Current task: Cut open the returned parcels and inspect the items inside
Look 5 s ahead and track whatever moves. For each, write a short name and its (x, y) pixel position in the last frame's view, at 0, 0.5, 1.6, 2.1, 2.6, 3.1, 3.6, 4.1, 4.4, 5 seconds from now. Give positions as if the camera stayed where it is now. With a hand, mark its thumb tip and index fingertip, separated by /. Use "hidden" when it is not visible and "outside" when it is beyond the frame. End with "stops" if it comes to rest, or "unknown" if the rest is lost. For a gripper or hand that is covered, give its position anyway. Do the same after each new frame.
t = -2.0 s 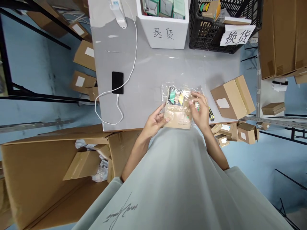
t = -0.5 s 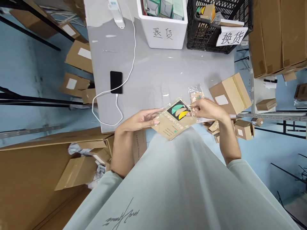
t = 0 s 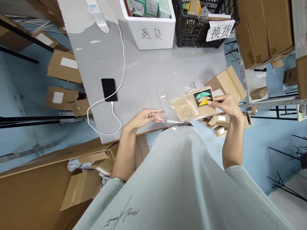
tan book with black, green and yellow cover graphic: (193, 105) (196, 109) (175, 108) stops
clear plastic bag: (177, 110) (161, 89) (189, 94) (197, 97) (211, 99) (225, 104) (239, 105) (231, 97) (221, 91) (223, 88)
left hand: (161, 118)/(163, 113) (155, 110)/(153, 104) (187, 100)/(184, 101) (193, 95)/(189, 97) (210, 93)/(203, 95) (224, 87)/(227, 85) (218, 93)/(224, 88) unknown
right hand: (207, 102)/(220, 107) (201, 105)/(211, 107) (198, 93)/(196, 94) (203, 96)/(202, 98) (220, 97)/(215, 99) (235, 102)/(232, 101) (246, 105)/(245, 107) (242, 97)/(240, 98) (232, 94)/(228, 90) (221, 94)/(218, 90)

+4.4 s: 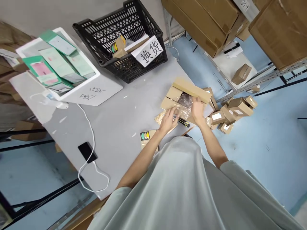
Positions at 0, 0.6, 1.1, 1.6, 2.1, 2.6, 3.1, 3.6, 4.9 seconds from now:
tan book with black, green and yellow cover graphic: (148, 139) (148, 139) (148, 139) (146, 140) (153, 138) (141, 145) (123, 153) (125, 156) (134, 148)
clear plastic bag: (184, 105) (186, 99) (189, 97) hidden hidden hidden hidden hidden hidden
small taped cardboard box with white label: (186, 99) (187, 97) (189, 94) (187, 92) (186, 97) stops
left hand: (178, 115)/(179, 108) (184, 111)/(185, 104) (184, 104)/(184, 93) (157, 128)/(153, 123) (148, 149)/(144, 146) (134, 155)/(141, 150) (109, 168)/(118, 156) (110, 161)/(129, 147) (119, 161)/(128, 152)
right hand: (195, 104)/(191, 99) (186, 106)/(183, 103) (195, 113)/(194, 105) (187, 107)/(186, 102) (158, 143)/(159, 142) (145, 148)/(150, 145) (126, 159)/(136, 150) (117, 178)/(123, 167) (134, 151)/(141, 141)

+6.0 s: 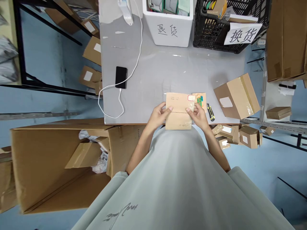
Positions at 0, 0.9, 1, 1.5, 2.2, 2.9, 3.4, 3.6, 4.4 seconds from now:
tan book with black, green and yellow cover graphic: (180, 111) (185, 109) (183, 108) (181, 108) (179, 105) (172, 106) (176, 102) (174, 99) (208, 70)
left hand: (174, 107)/(174, 105) (178, 109)/(175, 101) (176, 108)/(176, 106) (173, 104)/(169, 103) (170, 96)/(171, 101) (173, 114)/(174, 109) (158, 103)/(163, 101) (163, 102)/(166, 99) (205, 73)/(204, 65)

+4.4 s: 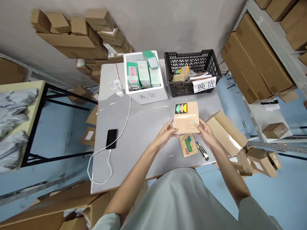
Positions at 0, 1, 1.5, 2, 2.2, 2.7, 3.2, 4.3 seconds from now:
tan book with black, green and yellow cover graphic: (186, 118) (201, 69) stops
orange book with green and pink title: (189, 145) (189, 145) (189, 143) (180, 148) (173, 155) (144, 181) (144, 170) (153, 173)
left hand: (178, 129)/(179, 118) (189, 103)/(187, 101) (186, 145)/(183, 145) (179, 149)/(177, 150) (166, 157)/(168, 155) (149, 166)/(152, 162) (138, 177)/(143, 163) (147, 177)/(147, 163)
right hand: (194, 124)/(190, 119) (205, 94)/(205, 91) unknown

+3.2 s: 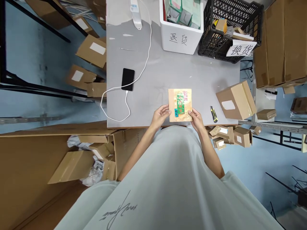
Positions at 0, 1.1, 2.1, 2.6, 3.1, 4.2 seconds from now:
orange book with green and pink title: (180, 105) (189, 108) (187, 111) (190, 108) (190, 104) (186, 111)
left hand: (172, 111)/(170, 105) (182, 112)/(177, 104) (178, 106)/(178, 104) (187, 109)/(185, 103) (181, 104)/(182, 100) (180, 104)/(183, 108)
right hand: (187, 110)/(185, 107) (193, 112)/(192, 111) (198, 115)/(195, 113) (191, 112)/(193, 104) (194, 109)/(195, 99) (196, 100)/(191, 100)

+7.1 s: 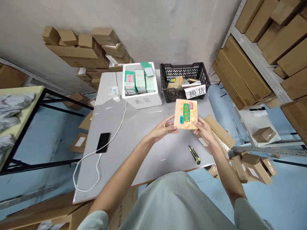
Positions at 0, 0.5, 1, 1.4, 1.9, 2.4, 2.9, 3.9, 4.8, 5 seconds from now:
orange book with green and pink title: (186, 114) (185, 73) (179, 81) stops
small taped cardboard box with white label: (217, 135) (217, 135) (217, 135) (217, 135) (209, 147) (209, 149) (239, 153) (270, 173) (242, 150) (242, 150)
left hand: (178, 127)/(178, 116) (181, 82)/(179, 75) (183, 121)/(181, 122) (195, 133)/(192, 128) (194, 142)/(193, 130) (196, 146)/(198, 134) (228, 149)/(228, 138) (256, 162)/(260, 155) (220, 158)/(221, 155) (205, 166)/(204, 163)
right hand: (192, 122)/(192, 115) (193, 81)/(195, 79) (197, 115)/(197, 115) (228, 156)/(230, 154) (219, 164)/(229, 158) (216, 169)/(223, 161) (239, 175)/(245, 170) (271, 194)/(266, 193) (249, 165)/(243, 162) (240, 159)/(236, 155)

